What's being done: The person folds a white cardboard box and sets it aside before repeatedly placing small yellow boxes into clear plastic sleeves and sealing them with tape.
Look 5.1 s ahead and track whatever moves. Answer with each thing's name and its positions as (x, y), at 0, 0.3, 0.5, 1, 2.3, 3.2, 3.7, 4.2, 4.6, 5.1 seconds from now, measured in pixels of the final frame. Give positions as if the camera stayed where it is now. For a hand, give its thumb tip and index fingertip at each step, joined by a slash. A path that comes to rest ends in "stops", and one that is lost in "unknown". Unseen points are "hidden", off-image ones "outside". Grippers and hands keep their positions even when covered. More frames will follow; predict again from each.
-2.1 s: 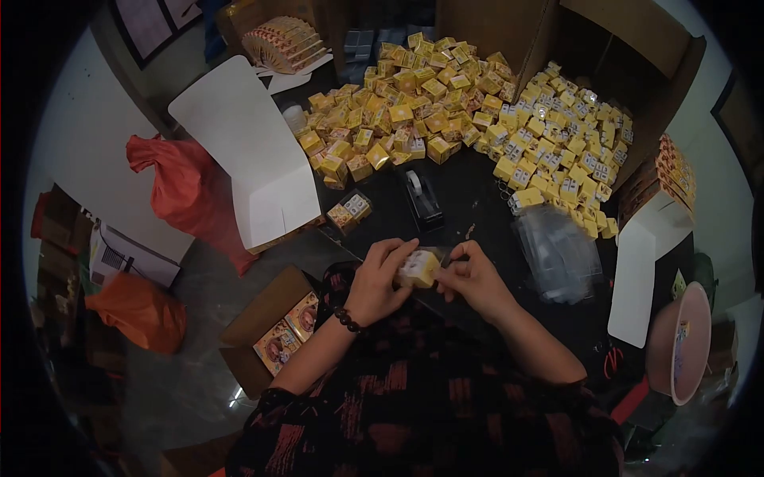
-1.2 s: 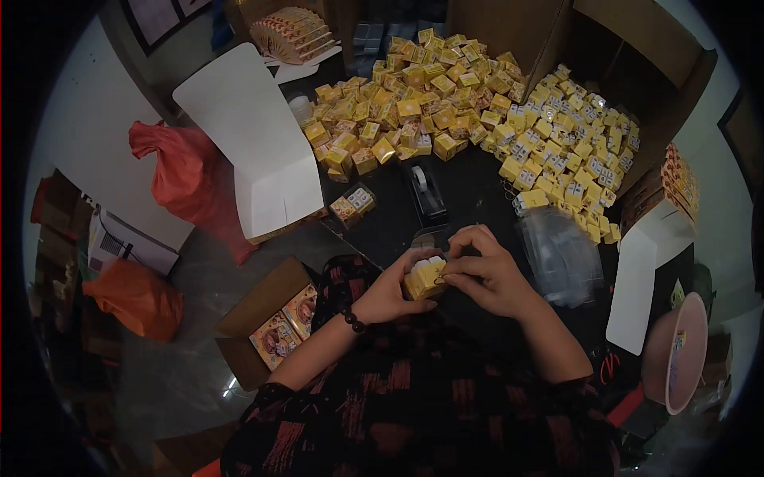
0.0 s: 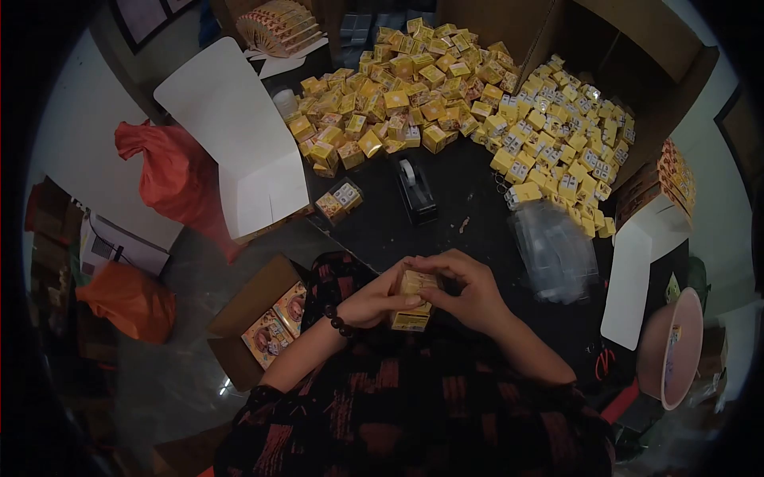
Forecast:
clear sleeve with yellow boxes: (413, 301) (409, 292) (407, 291) (408, 295) (411, 236) (397, 226) (403, 244) (343, 214) stops
clear plastic sleeve: hidden hidden hidden hidden hidden hidden hidden hidden (544, 253) (435, 293)
left hand: (417, 291)/(430, 267) (419, 297)/(424, 262) (418, 298)/(425, 265) (419, 304)/(426, 269) (418, 236)/(417, 209) (377, 198)/(408, 201) (389, 221)/(408, 218) (403, 234)/(394, 205) (453, 282)/(455, 250) (425, 301)/(423, 292)
right hand: (427, 291)/(431, 275) (424, 290)/(414, 268) (424, 288)/(412, 266) (421, 278)/(411, 270) (427, 243)/(424, 251) (435, 229)/(434, 234) (441, 267)/(455, 259) (584, 239)/(592, 243) (567, 236)/(567, 238) (442, 287)/(435, 278)

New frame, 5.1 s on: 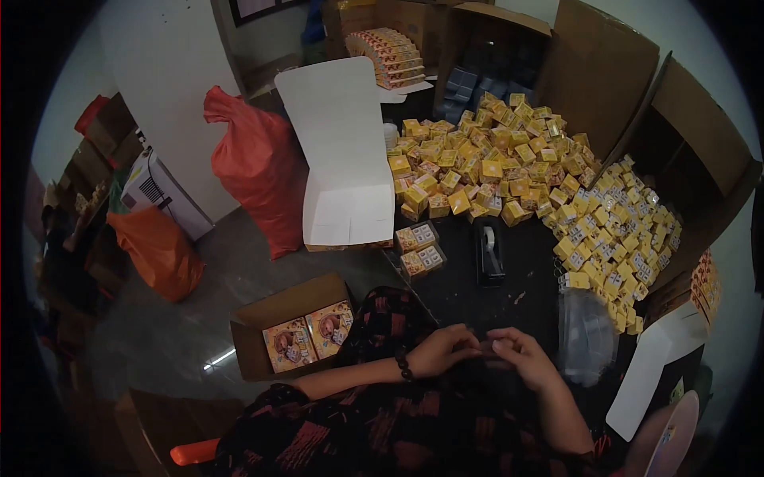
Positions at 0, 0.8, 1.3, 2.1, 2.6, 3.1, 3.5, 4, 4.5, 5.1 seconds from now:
clear plastic sleeve: (487, 349) (457, 369) (367, 255) (439, 295) (501, 301) (477, 324) (481, 335) (483, 330) (409, 362) (480, 328)
small yellow box: (460, 203) (460, 203) (425, 229) (469, 281) (497, 297) (471, 324) (476, 341) (475, 330) (403, 361) (468, 328)
small yellow and white box: hidden hidden hidden hidden (642, 328) (642, 328) (642, 328) (642, 328) (646, 326) (522, 329)
left hand: (476, 355)/(476, 346) (436, 376)/(446, 376) (364, 275)/(368, 252) (445, 318)/(456, 294) (462, 354)/(475, 341) (472, 339)/(476, 305) (480, 349)/(482, 312) (476, 341)/(478, 321) (399, 374)/(430, 353) (479, 355)/(499, 296)
right hand: (496, 346)/(490, 336) (439, 248)/(431, 216) (419, 233)/(421, 205) (484, 299)/(497, 262) (510, 312)/(524, 290) (486, 334)/(487, 325) (492, 332)/(488, 327) (548, 341)/(547, 324) (641, 326)/(660, 318) (520, 338)/(528, 308)

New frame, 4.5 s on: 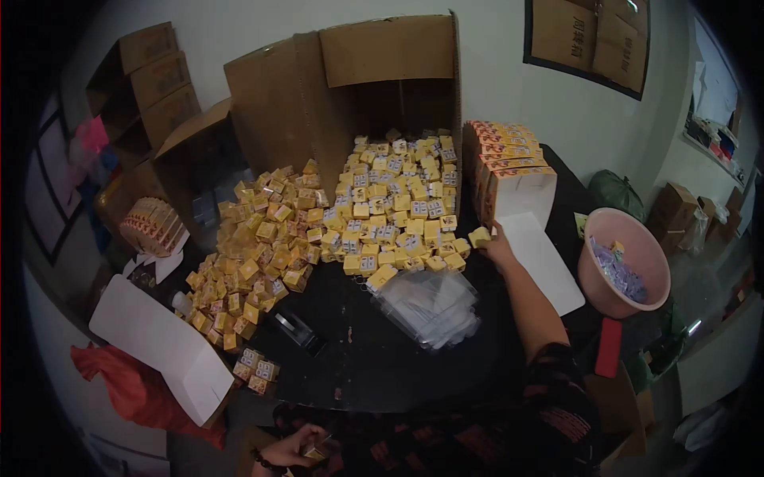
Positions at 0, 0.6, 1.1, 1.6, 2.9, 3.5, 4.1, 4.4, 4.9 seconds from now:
clear plastic sleeve: (318, 448) (307, 398) (293, 402) (292, 407) (310, 419) (310, 391) (310, 371) stops
small yellow box: (314, 451) (296, 407) hidden hidden hidden hidden hidden hidden hidden
small yellow and white box: (480, 237) (295, 390) (281, 402) (279, 408) hidden hidden hidden hidden hidden
left hand: (319, 462)/(326, 430) (325, 416)/(293, 370) (314, 425)/(286, 377) (313, 426)/(289, 381) (319, 421)/(307, 387) (300, 382)/(304, 362) (297, 356)/(303, 343) (305, 360)/(303, 344) (316, 376)/(296, 348)
right hand: (478, 241)/(489, 217) (325, 387)/(293, 371) (323, 417)/(304, 414) (304, 405)/(290, 399) (307, 408)/(294, 400) (314, 372)/(303, 366) (324, 345)/(323, 347) (329, 350)/(328, 352) (321, 367)/(325, 375)

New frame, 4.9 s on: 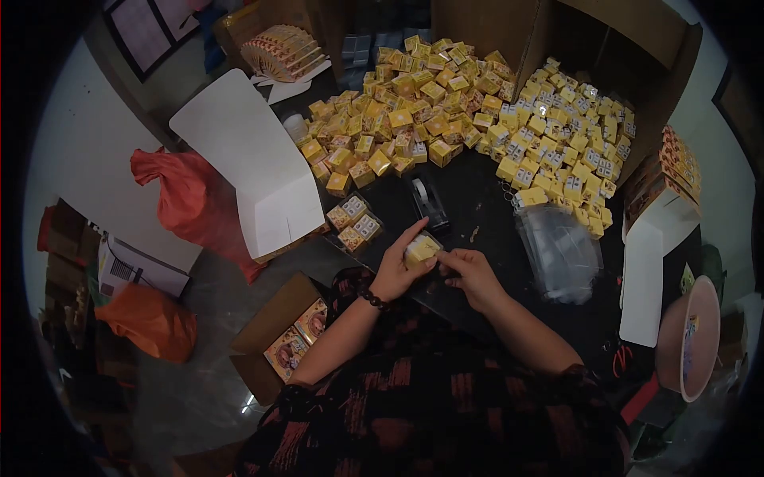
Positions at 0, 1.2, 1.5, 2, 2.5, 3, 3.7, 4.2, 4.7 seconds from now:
clear plastic sleeve: (421, 250) (413, 246) (416, 255) (375, 242) (371, 226) stops
clear plastic sleeve: hidden hidden hidden hidden (577, 257) (522, 276) (399, 308) (422, 332) (299, 234)
small yellow box: hidden hidden (378, 163) (378, 163) (378, 163) hidden hidden (376, 162) (342, 237)
left hand: (434, 260)/(426, 221) (389, 224)/(413, 220) (383, 242)/(416, 235) (390, 250)/(375, 222) (408, 240)/(390, 213) (425, 315)/(408, 283) (397, 323)/(389, 321) (398, 342)/(412, 329) (330, 259)/(302, 219)
right hand: (442, 254)/(440, 264) (437, 261)/(438, 270) (433, 270)/(440, 284) (570, 229)/(589, 219) (591, 228)/(601, 217) (388, 256)/(380, 231) (389, 316)/(381, 296) (388, 177)/(371, 154) (343, 248)/(318, 210)

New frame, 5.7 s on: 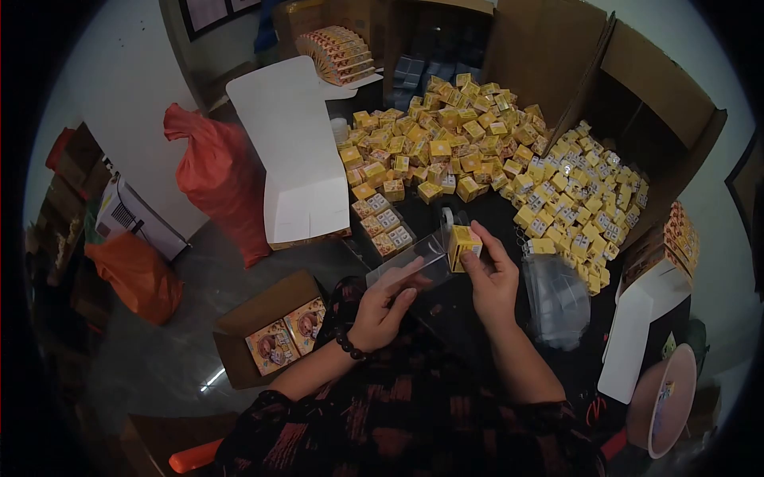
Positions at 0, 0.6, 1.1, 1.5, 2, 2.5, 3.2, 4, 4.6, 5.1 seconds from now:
clear plastic sleeve: (408, 267) (413, 271) (430, 265) (427, 282) (428, 299) (435, 310) (397, 361) (446, 299) (451, 320) (451, 316)
small yellow box: (464, 248) (460, 256) (455, 256) (429, 278) (426, 300) (431, 314) (372, 354) (437, 303) hidden hidden
small yellow and white box: hidden hidden hidden hidden hidden hidden (597, 251) (475, 302) (453, 316) (452, 305)
left hand: (410, 290)/(418, 257) (419, 294)/(430, 261) (428, 300)/(437, 263) (421, 309)/(417, 269) (425, 319)/(419, 276) (427, 326)/(426, 281) (377, 363)/(394, 339) (447, 318)/(450, 277) (450, 340)/(463, 287) (443, 323)/(464, 290)
right hand: (463, 254)/(472, 223) (463, 261)/(467, 236) (461, 271)/(475, 239) (437, 294)/(451, 264) (447, 298)/(445, 284) (448, 299)/(439, 294) (590, 256)/(602, 238) (474, 295)/(483, 274) (469, 326)/(466, 316) (459, 317)/(463, 295)

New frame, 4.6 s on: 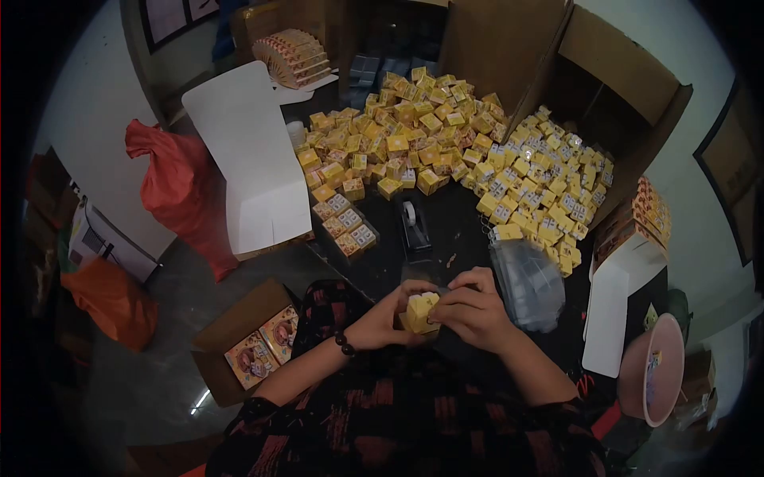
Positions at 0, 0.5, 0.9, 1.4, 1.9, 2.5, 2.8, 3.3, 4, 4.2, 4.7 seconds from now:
clear plastic sleeve: (420, 314) (420, 310) (409, 329) (399, 325) (400, 274) (401, 267) (407, 280) (402, 271) (399, 278) (376, 249) (376, 254)
black tape dispenser: (414, 229) (414, 229) (414, 229) (414, 229) (414, 229) (414, 229) (414, 229) (414, 229) (414, 229) (416, 224) (459, 219)
left hand: (423, 334)/(430, 280) (413, 318)/(430, 283) (402, 305)/(425, 303) (411, 332)/(418, 297) (403, 253)/(411, 241) (405, 264)/(406, 239) (408, 267)/(411, 242) (406, 248)/(415, 243) (373, 253)/(400, 260) (396, 256)/(379, 234) (394, 285)/(390, 262)
right hand: (439, 318)/(435, 309) (428, 310)/(429, 288) (421, 316)/(424, 306) (414, 308)/(409, 302) (435, 235)/(431, 236) (433, 262)/(429, 268) (418, 277)/(421, 289) (428, 247)/(427, 255) (409, 302)/(414, 296) (414, 252)/(436, 237) (482, 245)/(519, 229)

